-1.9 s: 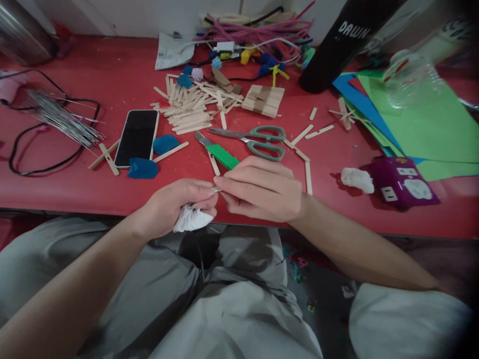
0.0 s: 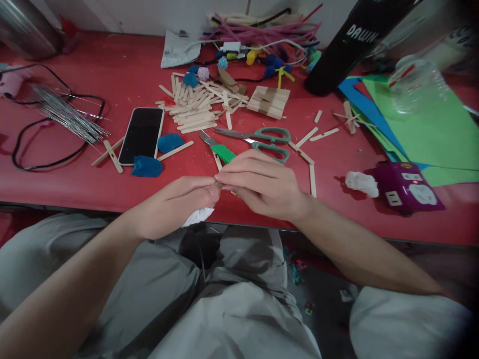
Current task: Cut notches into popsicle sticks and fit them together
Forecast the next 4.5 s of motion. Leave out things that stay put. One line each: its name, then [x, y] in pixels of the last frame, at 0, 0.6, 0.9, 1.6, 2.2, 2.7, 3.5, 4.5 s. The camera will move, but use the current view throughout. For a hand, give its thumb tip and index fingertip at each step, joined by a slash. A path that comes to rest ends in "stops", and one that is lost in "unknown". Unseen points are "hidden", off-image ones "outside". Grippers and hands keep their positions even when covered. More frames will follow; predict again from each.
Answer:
wooden popsicle stick: [219, 184] [222, 183] [222, 181] [219, 176] [201, 167] [174, 164] [177, 165] [181, 167]
green utility knife: [221, 151] [221, 151] [221, 151] [221, 151] [228, 157] [232, 165] [231, 164] [225, 173]
crumpled white tissue: hidden [203, 218] [204, 215] [191, 205] [166, 185] hidden hidden hidden
right hand: [227, 187]/[217, 186] [227, 183]/[221, 187] [228, 183]/[220, 185] [228, 180]/[219, 177] [230, 168]/[229, 153] [232, 168]/[225, 166] [227, 172]/[226, 170] [224, 177]/[220, 178]

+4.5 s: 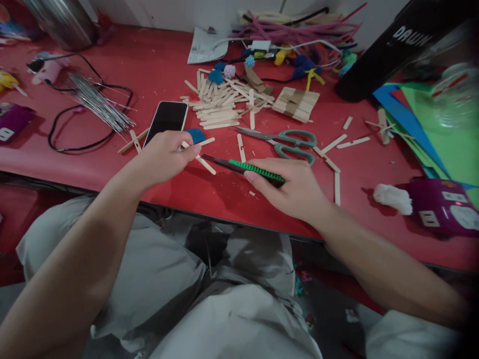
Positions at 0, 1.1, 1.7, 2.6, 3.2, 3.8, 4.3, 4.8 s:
wooden popsicle stick: [202, 162] [203, 163] [204, 163] [201, 160] [201, 161] [205, 160] [200, 162] [227, 163]
green utility knife: [251, 171] [248, 174] [251, 169] [240, 173] [239, 174] [241, 172] [253, 156] [253, 149]
left hand: [198, 150]/[189, 160] [198, 149]/[189, 160] [197, 150]/[188, 160] [197, 147]/[184, 158] [195, 148]/[187, 159] [197, 145]/[185, 156] [195, 149]/[184, 161] [229, 152]/[211, 171]
right hand: [248, 175]/[242, 175] [249, 179]/[241, 177] [251, 176]/[242, 171] [240, 179]/[232, 180] [241, 180]/[233, 184] [245, 179]/[231, 171] [254, 163]/[244, 165] [239, 182]/[238, 168]

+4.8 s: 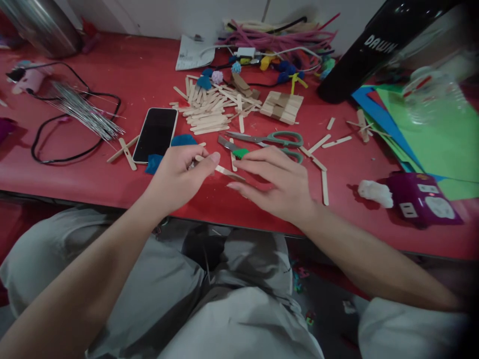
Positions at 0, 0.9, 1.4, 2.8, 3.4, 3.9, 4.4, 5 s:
wooden popsicle stick: [219, 169] [235, 174] [252, 152] [239, 173] [246, 176] [241, 175] [241, 178] [238, 176]
left hand: [220, 158]/[203, 178] [240, 163]/[219, 181] [242, 169]/[228, 188] [233, 160]/[214, 185] [237, 164]/[214, 186] [242, 159]/[223, 188] [240, 165]/[219, 191] [236, 161]/[221, 188]
right hand: [231, 187]/[229, 173] [238, 177]/[236, 184] [246, 161]/[248, 163] [240, 182]/[240, 181] [246, 186]/[247, 189] [241, 179]/[237, 185] [242, 186]/[252, 194] [240, 181]/[240, 188]

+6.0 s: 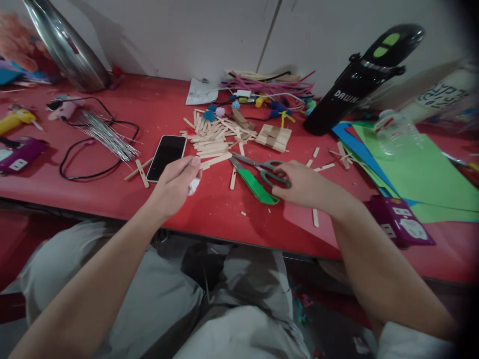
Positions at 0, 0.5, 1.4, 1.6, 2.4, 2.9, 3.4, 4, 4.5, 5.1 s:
wooden popsicle stick: [213, 161] [208, 152] [199, 138] [207, 145] [225, 147] [225, 148] [227, 150] [236, 157] stops
gray-green handled scissors: [261, 169] [260, 167] [240, 170] [240, 175] [231, 179] [231, 180] [234, 181] [235, 187] stops
crumpled white tissue: [194, 185] [190, 181] [187, 170] [193, 172] [207, 179] [206, 181] [206, 182] [212, 183] stops
left hand: [200, 158]/[198, 180] [197, 152]/[195, 175] [185, 140]/[189, 164] [190, 142]/[196, 165] [210, 153]/[210, 174] [209, 154]/[208, 175] [210, 156]/[208, 177] [214, 163]/[215, 181] stops
right hand: [274, 186]/[273, 178] [279, 184]/[277, 181] [235, 197]/[239, 188] [225, 202]/[239, 189] [221, 203]/[239, 192] [222, 205]/[240, 195] [224, 204]/[241, 198] [229, 208]/[242, 198] stops

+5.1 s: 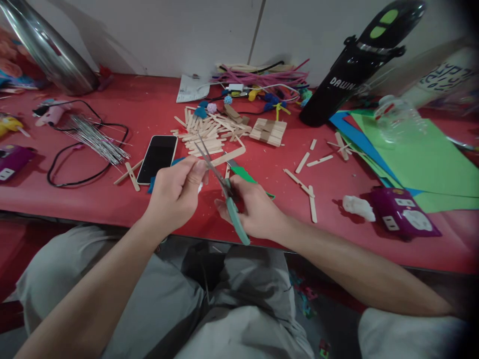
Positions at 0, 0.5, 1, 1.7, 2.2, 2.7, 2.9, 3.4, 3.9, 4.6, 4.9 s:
wooden popsicle stick: [225, 158] [225, 158] [225, 158] [224, 157] [215, 151] [187, 139] [204, 147] [238, 169] [244, 173] [238, 171] [236, 175]
gray-green handled scissors: [226, 187] [227, 188] [226, 188] [226, 188] [224, 185] [245, 166] [251, 160] [256, 157] stops
crumpled white tissue: [201, 186] [201, 187] [201, 187] [200, 187] [194, 181] [171, 176] [182, 183] [211, 202] [216, 207] [209, 204] [207, 199]
left hand: [202, 164]/[202, 186] [203, 164]/[203, 186] [203, 163]/[203, 186] [202, 163]/[202, 185] [193, 155]/[194, 178] [170, 143]/[175, 172] [184, 154]/[187, 180] [221, 172]/[218, 197] [227, 177]/[221, 205] [221, 173]/[218, 199] [220, 177]/[218, 196]

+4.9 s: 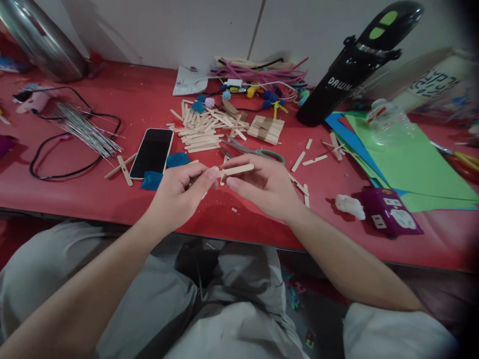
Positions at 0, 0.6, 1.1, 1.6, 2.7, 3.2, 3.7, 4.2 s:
wooden popsicle stick: [234, 171] [235, 177] [237, 179] [209, 179] [185, 162] [176, 153] stops
gray-green handled scissors: [253, 153] [253, 153] [253, 153] [251, 153] [246, 173] [234, 188] [230, 188] [229, 189]
left hand: [218, 172]/[215, 192] [222, 176]/[216, 197] [221, 175]/[215, 196] [198, 155]/[190, 181] [171, 134]/[163, 160] [163, 125]/[156, 158] [166, 128]/[161, 159] [166, 127]/[164, 158]
right hand: [228, 181]/[224, 171] [227, 183]/[227, 185] [229, 182]/[230, 186] [249, 157]/[246, 162] [252, 188]/[253, 184] [234, 206]/[237, 198] [231, 206]/[236, 202] [229, 208]/[233, 202]

